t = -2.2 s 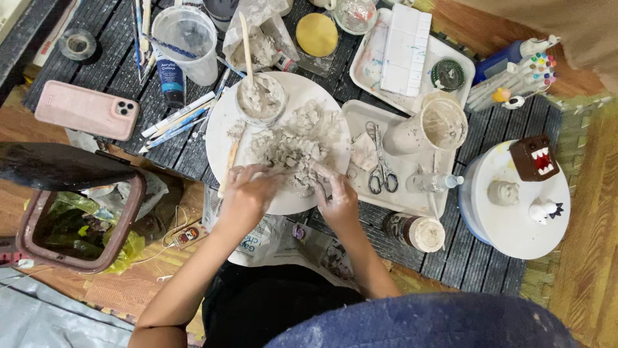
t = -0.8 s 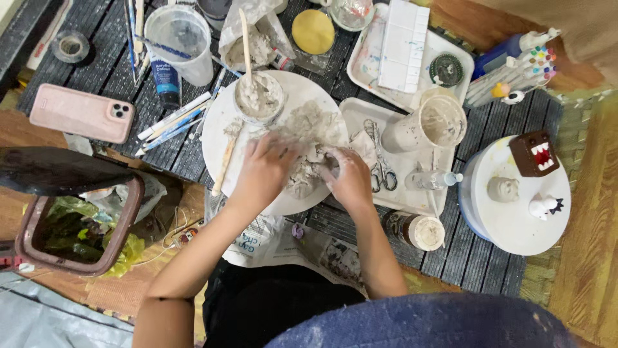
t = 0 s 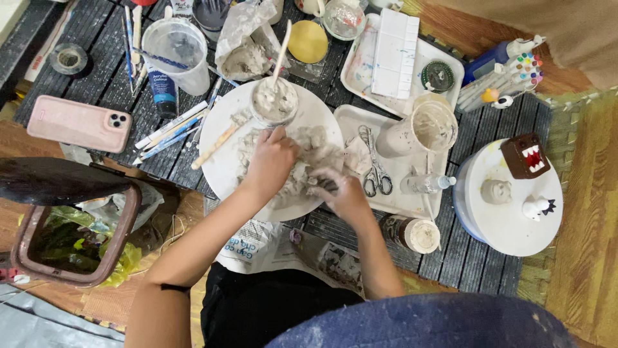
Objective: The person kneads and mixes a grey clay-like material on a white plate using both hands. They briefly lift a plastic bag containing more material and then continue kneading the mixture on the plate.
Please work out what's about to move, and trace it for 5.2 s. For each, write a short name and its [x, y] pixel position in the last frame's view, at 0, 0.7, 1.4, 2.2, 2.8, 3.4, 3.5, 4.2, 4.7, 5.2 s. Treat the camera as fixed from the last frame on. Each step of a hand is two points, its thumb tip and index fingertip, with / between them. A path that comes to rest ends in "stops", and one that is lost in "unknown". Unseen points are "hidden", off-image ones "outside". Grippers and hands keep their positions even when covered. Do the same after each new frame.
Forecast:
grey clay mixture: [299, 169] [287, 165] [288, 162] [291, 157] [287, 151] [293, 162] [293, 162] [293, 162] [293, 162] [283, 168]
wooden sculpting tool: [219, 142] [219, 142] [219, 142] [224, 191] [291, 188] [271, 198] [245, 195] [241, 186] [241, 186] [226, 175]
left hand: [286, 157]/[290, 154] [244, 174]/[240, 157] [268, 200]/[264, 173] [220, 203]/[216, 191] [283, 206]/[287, 194] [261, 217]/[264, 206] [241, 213]/[244, 202] [239, 203]/[242, 195] [239, 198]/[238, 189] [226, 189]/[227, 188]
right hand: [312, 192]/[314, 179] [324, 156]/[324, 143] [291, 191]/[293, 187] [290, 188]/[286, 175] [312, 168]/[308, 156] [340, 144]/[334, 132] [346, 144]/[337, 125] [329, 167]/[332, 137] [333, 129]/[331, 130] [336, 171]/[314, 155]

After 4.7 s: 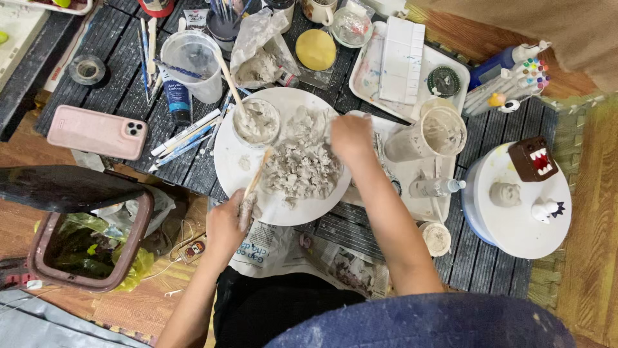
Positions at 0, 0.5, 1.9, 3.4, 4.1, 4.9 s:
grey clay mixture: [301, 168] [293, 172] stops
wooden sculpting tool: [253, 189] [240, 178] [322, 178] [352, 160] [354, 166] [334, 187]
left hand: [250, 201]/[249, 192] [237, 192]/[238, 191] [293, 211]/[256, 168] [267, 169]/[270, 155] [286, 207]/[252, 154] [296, 213]/[268, 164]
right hand: [341, 134]/[339, 134] [344, 175]/[322, 159] [324, 199]/[325, 185] [349, 170]/[353, 161] [363, 187]/[353, 174] [349, 200]/[326, 189]

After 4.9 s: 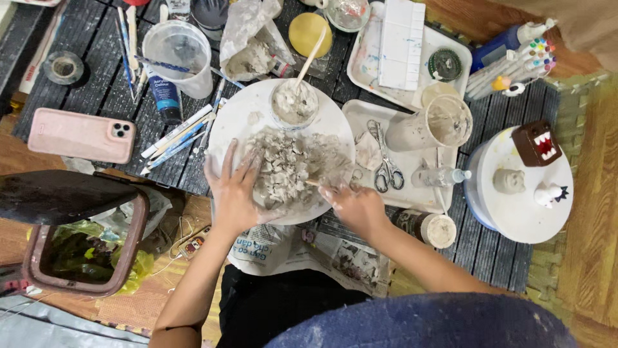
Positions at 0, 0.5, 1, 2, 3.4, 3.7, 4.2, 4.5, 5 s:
grey clay mixture: [283, 168] [286, 166] [288, 172] [281, 169] [281, 163] [273, 160] [281, 163] [287, 164] [287, 167]
wooden sculpting tool: [323, 187] [330, 183] [330, 176] [327, 130] [251, 169] [218, 148] [239, 140] stops
left hand: [288, 209]/[258, 160] [298, 205]/[260, 155] [299, 208]/[264, 163] [273, 205]/[247, 146] [225, 141]/[236, 153] [225, 108]/[215, 114] [263, 190]/[261, 148] [259, 185]/[272, 156] [282, 181]/[282, 168]
right hand: [343, 193]/[319, 183] [328, 177]/[329, 167] [345, 179]/[347, 173] [339, 151]/[334, 118] [300, 180]/[301, 171] [285, 195]/[298, 156] [298, 173]/[299, 158] [296, 182]/[295, 152] [294, 174]/[295, 159]

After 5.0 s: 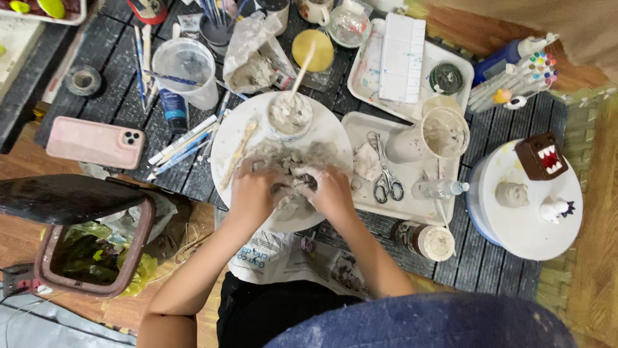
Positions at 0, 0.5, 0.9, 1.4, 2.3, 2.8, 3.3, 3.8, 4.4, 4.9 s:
grey clay mixture: [290, 179] [289, 172] [291, 175] [292, 175] [292, 169] [286, 174] [275, 176] [285, 174] [297, 175] [301, 172]
left hand: [284, 192]/[285, 179] [270, 180]/[277, 165] [258, 205]/[255, 173] [263, 195]/[270, 173] [273, 182]/[272, 160] [252, 192]/[249, 164] [238, 183]/[244, 172] [250, 201]/[243, 166] [286, 192]/[291, 181] [272, 173]/[289, 164]
right hand: [297, 185]/[298, 171] [303, 167]/[300, 154] [318, 179]/[319, 148] [300, 199]/[314, 153] [304, 183]/[309, 153] [312, 173]/[316, 153] [289, 168]/[285, 154] [307, 183]/[308, 140] [321, 183]/[312, 164] [324, 181]/[318, 160]

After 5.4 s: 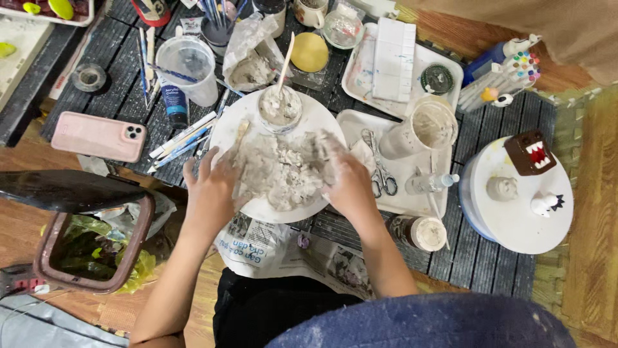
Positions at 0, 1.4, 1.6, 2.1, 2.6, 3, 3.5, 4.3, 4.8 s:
left hand: [237, 189]/[240, 166] [251, 171]/[251, 153] [289, 192]/[291, 158] [282, 191]/[281, 169] [269, 197]/[273, 174] [266, 193]/[271, 182] [277, 204]/[272, 186] [284, 179]/[286, 165] [279, 174]/[283, 162]
right hand: [313, 181]/[324, 137] [320, 179]/[319, 148] [318, 180]/[319, 141] [297, 190]/[297, 141] [301, 189]/[295, 166] [300, 191]/[295, 174] [306, 183]/[299, 168] [310, 181]/[312, 164] [316, 167]/[304, 152]

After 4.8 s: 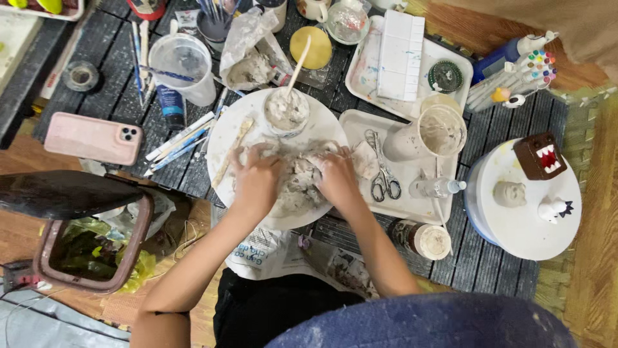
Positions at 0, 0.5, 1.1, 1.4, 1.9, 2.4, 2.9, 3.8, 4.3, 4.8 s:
grey clay mixture: [299, 176] [286, 180] [281, 176] [284, 179] [303, 172] [299, 170] [302, 174] [295, 175] [283, 177] [279, 182]
left hand: [280, 179]/[284, 167] [247, 196]/[245, 168] [244, 177]/[253, 166] [252, 177]/[251, 168] [285, 188]/[293, 178] [282, 166]/[289, 157] [287, 193]/[292, 160] [258, 199]/[258, 186] [241, 203]/[244, 193] [244, 195]/[253, 184]
right hand: [317, 170]/[305, 155] [296, 193]/[300, 153] [298, 179]/[293, 169] [302, 186]/[299, 163] [320, 177]/[319, 157] [316, 168]/[312, 165] [340, 177]/[348, 153] [341, 157]/[338, 144] [300, 194]/[301, 162] [305, 169]/[293, 153]

